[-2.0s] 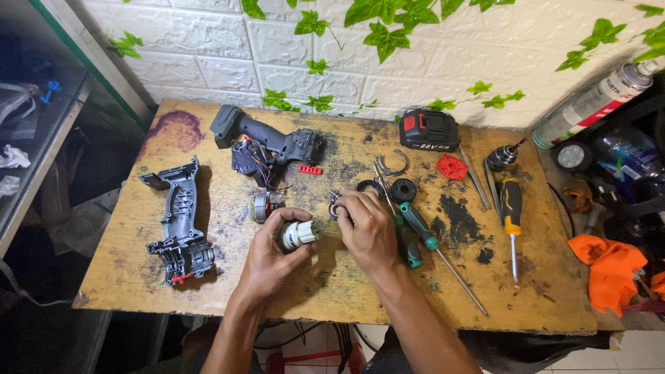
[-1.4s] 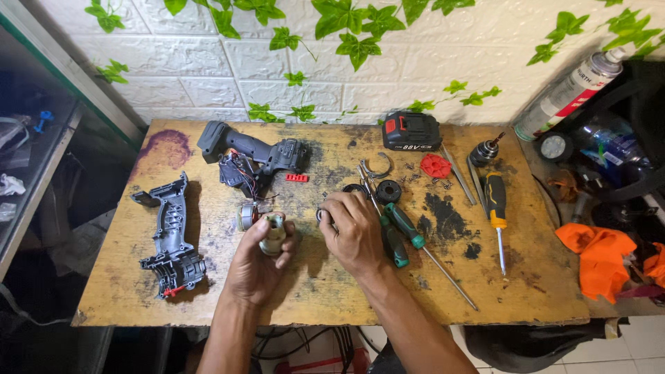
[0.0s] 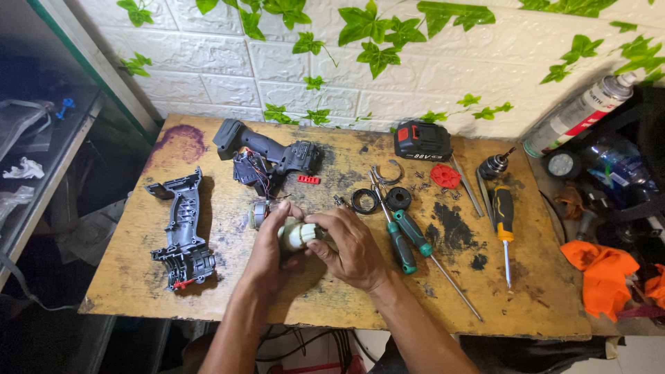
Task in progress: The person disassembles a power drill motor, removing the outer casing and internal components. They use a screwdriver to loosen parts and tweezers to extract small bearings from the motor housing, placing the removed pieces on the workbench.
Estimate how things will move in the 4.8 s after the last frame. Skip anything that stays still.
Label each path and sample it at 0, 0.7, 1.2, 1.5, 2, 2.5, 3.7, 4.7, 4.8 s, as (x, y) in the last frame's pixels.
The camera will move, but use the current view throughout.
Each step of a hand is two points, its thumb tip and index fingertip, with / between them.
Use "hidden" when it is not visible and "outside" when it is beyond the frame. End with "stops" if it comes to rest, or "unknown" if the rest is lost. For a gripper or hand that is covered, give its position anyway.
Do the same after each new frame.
white cylindrical gearbox housing: (298, 236) (317, 238) (320, 237) (322, 235) (323, 240) (323, 232) (299, 234) stops
left hand: (288, 200)/(303, 216) (303, 223)/(317, 233) (306, 219)/(321, 253) (302, 213)/(318, 249) (309, 215)/(331, 221) (325, 244)/(327, 215) (311, 247)/(314, 219) (312, 238)/(308, 220) (311, 238)/(308, 220)
right hand: (311, 241)/(306, 219) (312, 243)/(323, 236) (341, 222)/(333, 233) (345, 220)/(330, 222) (345, 214)/(326, 226) (328, 217)/(331, 218) (294, 243)/(295, 236) (387, 257)/(404, 244) (385, 259)/(399, 246)

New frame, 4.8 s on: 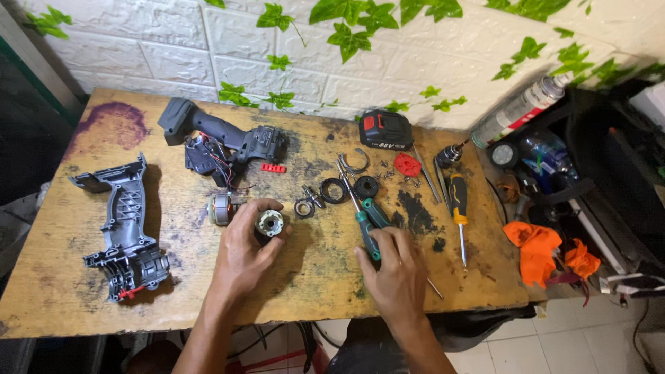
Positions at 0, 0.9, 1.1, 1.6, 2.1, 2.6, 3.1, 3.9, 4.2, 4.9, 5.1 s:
white cylindrical gearbox housing: (269, 224) (272, 225) (274, 226) (278, 225) (275, 225) (275, 226) (272, 228) (279, 224) (286, 224) stops
green-handled flat screwdriver: (362, 217) (403, 265) (343, 245) (306, 248) (402, 266) (445, 232) (431, 231) (397, 192) (362, 175) (351, 171) (350, 172)
green-handled long screwdriver: (379, 219) (379, 219) (379, 219) (379, 219) (421, 237) (441, 222) stops
left hand: (283, 231)/(279, 212) (284, 234)/(281, 212) (285, 234)/(283, 212) (285, 237)/(286, 212) (283, 237)/(284, 209) (289, 232)/(285, 212) (292, 241)/(285, 217) (300, 238)/(292, 213) (302, 236)/(293, 211) (295, 242)/(289, 218) (292, 239)/(285, 216)
right hand: (357, 249)/(371, 235) (418, 283)/(446, 257) (364, 270)/(404, 241) (314, 283)/(319, 256) (448, 269)/(456, 250) (434, 233)/(450, 218) (475, 220)/(468, 208) (350, 187)/(334, 201) (327, 182)/(314, 199) stops

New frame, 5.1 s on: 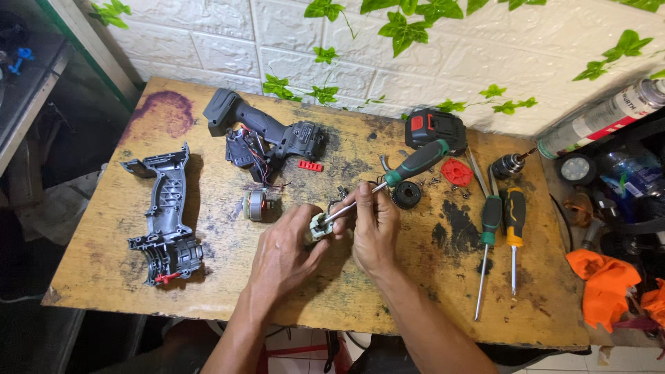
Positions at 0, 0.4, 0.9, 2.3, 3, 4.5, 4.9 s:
green-handled flat screwdriver: (392, 179) (388, 178) (392, 176) (437, 203) (424, 207) stops
metal tweezers: (478, 173) (478, 173) (478, 173) (478, 173) (478, 173) (385, 206) (365, 207)
left hand: (324, 242)/(319, 219) (324, 229)/(327, 215) (325, 225)/(325, 223) (336, 239)/(323, 215) (335, 238)/(324, 217) (327, 234)/(319, 206) (328, 237)/(321, 212)
right hand: (365, 185)/(346, 203) (367, 180)/(350, 199) (372, 182)/(353, 200) (435, 217)/(439, 224) (467, 186)/(473, 196) (364, 212)/(356, 197) (347, 216)/(345, 205)

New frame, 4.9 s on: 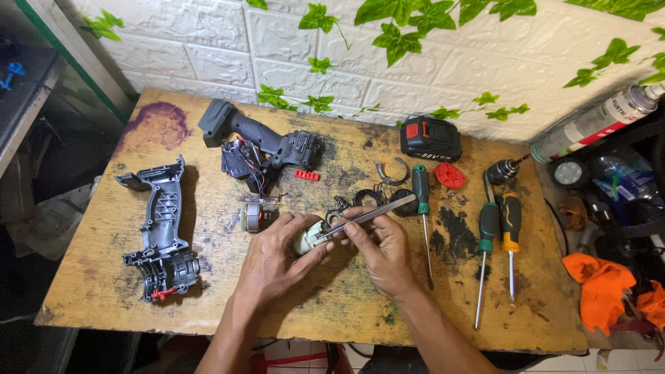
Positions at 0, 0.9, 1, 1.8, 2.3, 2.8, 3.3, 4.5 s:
white cylindrical gearbox housing: (310, 238) (292, 241) (293, 243) (300, 241) (303, 240) (303, 240) (301, 241) (298, 237)
metal tweezers: (366, 217) (364, 233) (366, 234) (322, 297) (317, 288) (331, 294) (386, 259) (330, 288)
left hand: (329, 247)/(321, 222) (318, 246)/(313, 230) (318, 248)/(312, 229) (306, 255)/(316, 228) (311, 252)/(319, 222) (314, 250)/(318, 223) (321, 248)/(319, 222) (313, 246)/(307, 229)
right hand: (348, 225)/(345, 215) (341, 243)/(339, 236) (347, 239)/(343, 232) (309, 280)/(311, 272) (316, 283)/(307, 262) (325, 280)/(317, 269) (368, 257)/(370, 241) (314, 277)/(318, 265)

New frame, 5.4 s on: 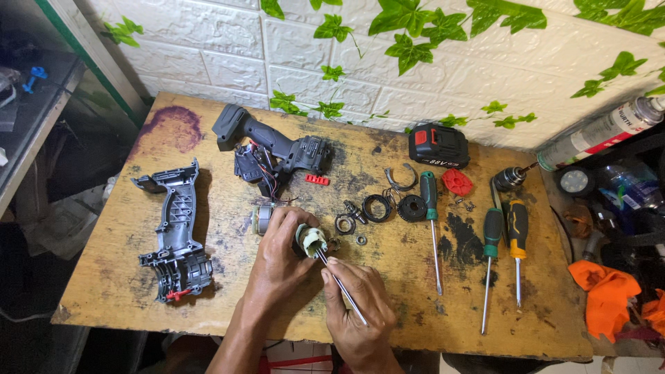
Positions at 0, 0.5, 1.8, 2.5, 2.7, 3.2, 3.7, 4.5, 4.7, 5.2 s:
white cylindrical gearbox housing: (311, 241) (314, 241) (306, 241) (305, 255) (305, 255) (304, 254) (305, 251) (303, 249) (305, 250) (311, 227)
metal tweezers: (343, 289) (343, 286) (379, 292) (385, 257) (384, 257) (384, 256) (387, 262) (385, 274) (386, 271) (395, 271)
left hand: (320, 249)/(317, 230) (316, 250)/(319, 229) (330, 244)/(310, 233) (330, 244)/(335, 238) (330, 246)/(334, 239) (335, 248)/(332, 240) (336, 248)/(327, 244) (320, 247)/(315, 232) (318, 245)/(317, 233) (340, 207)/(316, 200)
right hand: (327, 274)/(328, 263) (325, 273)/(329, 260) (362, 288)/(364, 277) (372, 255)/(367, 246) (372, 255)/(367, 247) (373, 255)/(368, 247) (378, 263)/(375, 253) (373, 276)/(374, 263) (375, 271)/(374, 260) (376, 266)/(373, 256)

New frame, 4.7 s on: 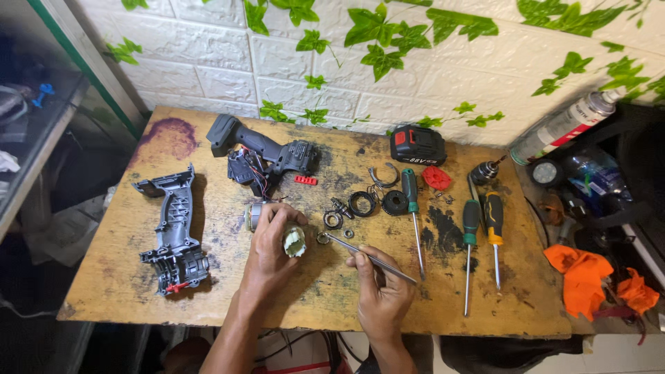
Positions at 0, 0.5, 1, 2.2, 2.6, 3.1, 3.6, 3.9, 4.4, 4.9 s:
white cylindrical gearbox housing: (294, 241) (297, 215) (315, 209) (306, 213) (304, 213) (306, 212) (310, 214) stops
metal tweezers: (370, 258) (378, 257) (375, 257) (371, 255) (375, 257) (382, 259) (352, 251) stops
left hand: (307, 236)/(305, 224) (322, 197)/(301, 190) (349, 197)/(306, 195) (336, 207)/(296, 204) (334, 206)/(294, 204) (331, 199)/(296, 200) (336, 204)/(301, 205) stops
right hand: (360, 258)/(359, 249) (361, 252)/(357, 245) (360, 254)/(355, 245) (356, 255)/(355, 243) (358, 254)/(357, 244) (371, 258)/(373, 247) (336, 244)/(336, 239) (328, 240)/(328, 235) (331, 237)/(329, 233) (332, 237)/(333, 232)

